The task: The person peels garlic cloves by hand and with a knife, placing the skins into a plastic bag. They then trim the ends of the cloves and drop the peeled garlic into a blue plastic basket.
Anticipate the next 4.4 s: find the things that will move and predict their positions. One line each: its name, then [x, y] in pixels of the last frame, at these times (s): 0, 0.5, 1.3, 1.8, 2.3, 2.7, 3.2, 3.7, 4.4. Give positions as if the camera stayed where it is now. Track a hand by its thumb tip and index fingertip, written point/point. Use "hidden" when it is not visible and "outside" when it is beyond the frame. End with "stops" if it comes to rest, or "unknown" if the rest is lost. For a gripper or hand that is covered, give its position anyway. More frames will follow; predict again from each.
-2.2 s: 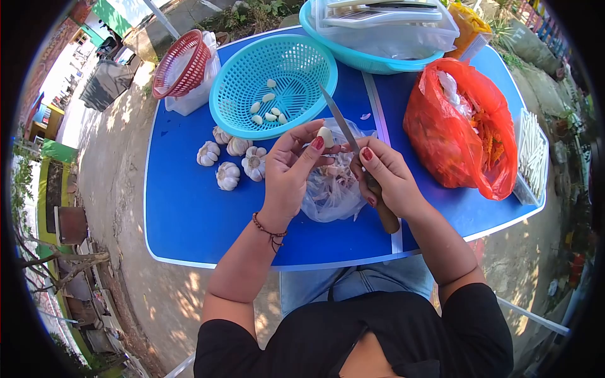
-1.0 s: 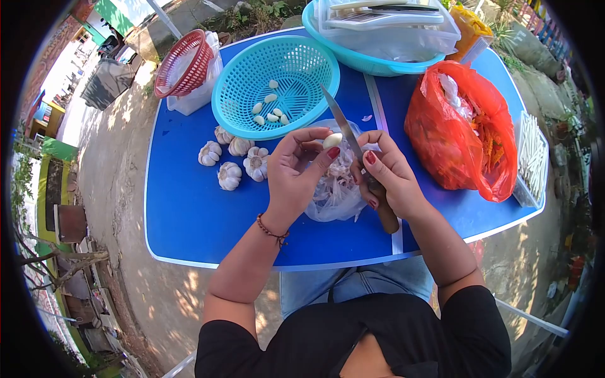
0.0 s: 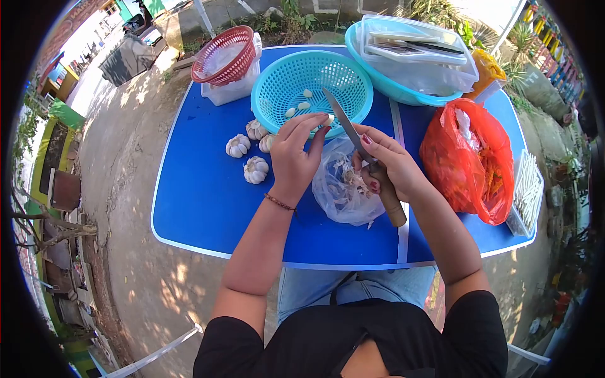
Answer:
wooden-handled knife: [368, 159] [392, 164] [388, 167] [394, 167] [394, 169] [396, 167] [378, 174] [372, 173] [375, 163]
peeled garlic clove: [328, 120] [300, 114] stops
garlic clove: hidden hidden hidden [379, 168] [374, 163] [370, 159] [364, 154] [364, 154] [369, 171]
left hand: [324, 130]/[324, 117] [355, 176]/[360, 164] [377, 180]/[371, 161] [365, 185]/[372, 167] [370, 183]/[384, 164] [370, 181]/[382, 163] [361, 162]/[365, 144] [357, 164]/[361, 152] [359, 165]/[366, 152]
right hand: [366, 140]/[350, 129] [378, 167]/[377, 156] [386, 175]/[390, 164] [386, 177]/[387, 169] [382, 178]/[386, 173] [383, 176]/[387, 169] [381, 188]/[385, 158] [377, 188]/[377, 159] [384, 176]/[383, 153]

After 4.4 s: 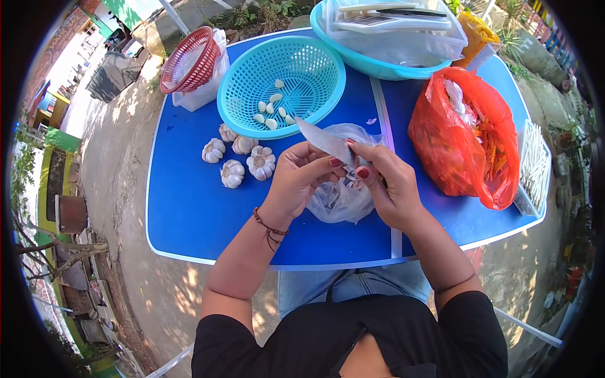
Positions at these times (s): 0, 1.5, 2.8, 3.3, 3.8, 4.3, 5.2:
wooden-handled knife: [346, 156] [343, 166] [347, 166] [346, 165] [346, 163] [346, 164] [369, 143]
garlic clove: [342, 164] [334, 148] [337, 147] [336, 146] [332, 142] [333, 143] [341, 153]
left hand: [329, 159]/[337, 142] [323, 156]/[331, 139] [322, 154]/[328, 135] [319, 153]/[328, 134] [316, 149]/[326, 130] [316, 149]/[325, 131] [329, 159]/[337, 136]
right hand: [358, 170]/[354, 143] [353, 182]/[346, 151] [355, 179]/[350, 147] [354, 180]/[348, 145] [355, 178]/[345, 142] [355, 178]/[344, 142] [377, 157]/[362, 135]

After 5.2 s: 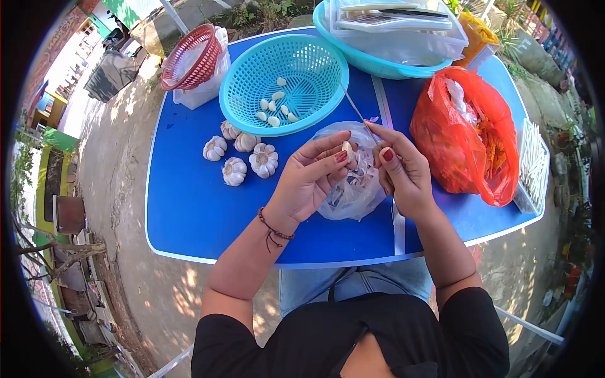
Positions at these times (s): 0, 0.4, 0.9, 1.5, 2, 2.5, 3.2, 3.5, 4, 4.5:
wooden-handled knife: [374, 140] [359, 168] [354, 167] [359, 161] [374, 149] [350, 167] [347, 162] [363, 154] [361, 157] [357, 164]
garlic clove: [347, 149] [340, 143] [339, 145] [340, 143] [344, 149] [340, 144] [339, 143] [344, 148] [338, 141] [338, 142]
left hand: [336, 155]/[342, 132] [328, 153]/[333, 130] [327, 156]/[334, 136] [330, 148]/[339, 132] [333, 153]/[339, 133] [328, 152]/[334, 135] [328, 152]/[334, 135] [332, 151]/[339, 137] [326, 148]/[330, 128] [332, 156]/[329, 136]
right hand: [382, 154]/[367, 131] [369, 176]/[359, 145] [362, 181]/[353, 150] [368, 170]/[353, 147] [383, 152]/[365, 135] [359, 184]/[354, 151] [357, 177]/[351, 145] [372, 162]/[358, 141] [372, 165]/[359, 143] [364, 174]/[351, 148]

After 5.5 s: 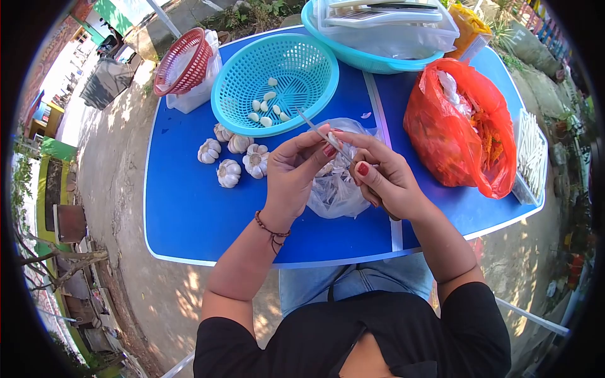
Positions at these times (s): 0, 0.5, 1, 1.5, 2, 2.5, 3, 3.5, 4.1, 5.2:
wooden-handled knife: [349, 160] [361, 153] [355, 154] stops
right hand: [360, 165]/[341, 136] [369, 153]/[347, 131] [366, 155]/[351, 136] [362, 159]/[344, 134] [361, 160]/[343, 133] [361, 162]/[343, 134] [362, 159]/[342, 135] stops

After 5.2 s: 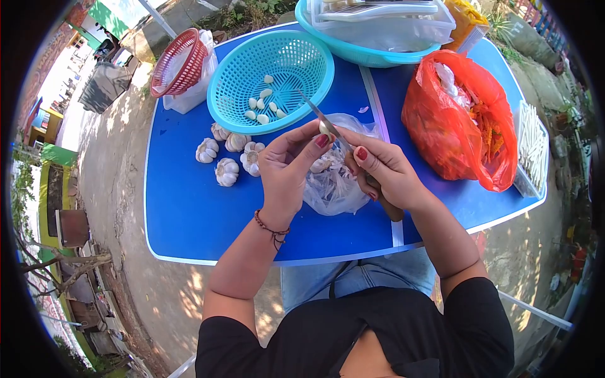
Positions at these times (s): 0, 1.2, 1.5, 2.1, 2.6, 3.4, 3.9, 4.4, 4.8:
wooden-handled knife: [352, 152] [348, 151] [348, 151] [349, 151] [345, 152] [350, 150] [362, 146] [348, 152] [351, 154]
left hand: [318, 141]/[317, 123] [315, 141]/[319, 125] [315, 142]/[319, 126] [313, 140]/[319, 128] [324, 146]/[320, 134] [327, 147]/[326, 135] [320, 141]/[324, 131] [327, 147]/[319, 122] [323, 146]/[319, 123]
right hand: [359, 151]/[334, 127] [356, 154]/[337, 128] [355, 154]/[337, 128] [356, 153]/[336, 129] [351, 160]/[339, 132] [358, 151]/[342, 135] [372, 137]/[346, 130] [358, 152]/[340, 133] [358, 151]/[336, 133]

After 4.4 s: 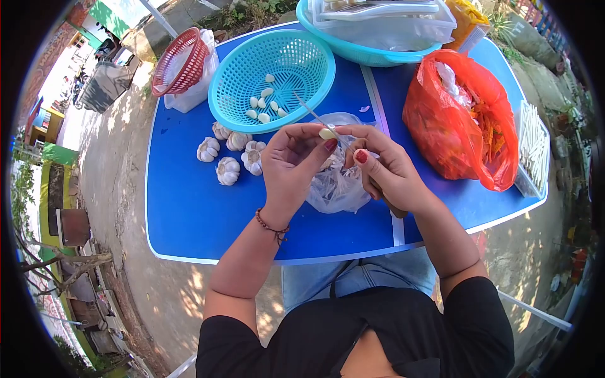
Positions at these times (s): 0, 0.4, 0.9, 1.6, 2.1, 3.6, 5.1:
left hand: [328, 146]/[320, 121] [324, 145]/[320, 122] [323, 143]/[320, 123] [313, 135]/[313, 121] stops

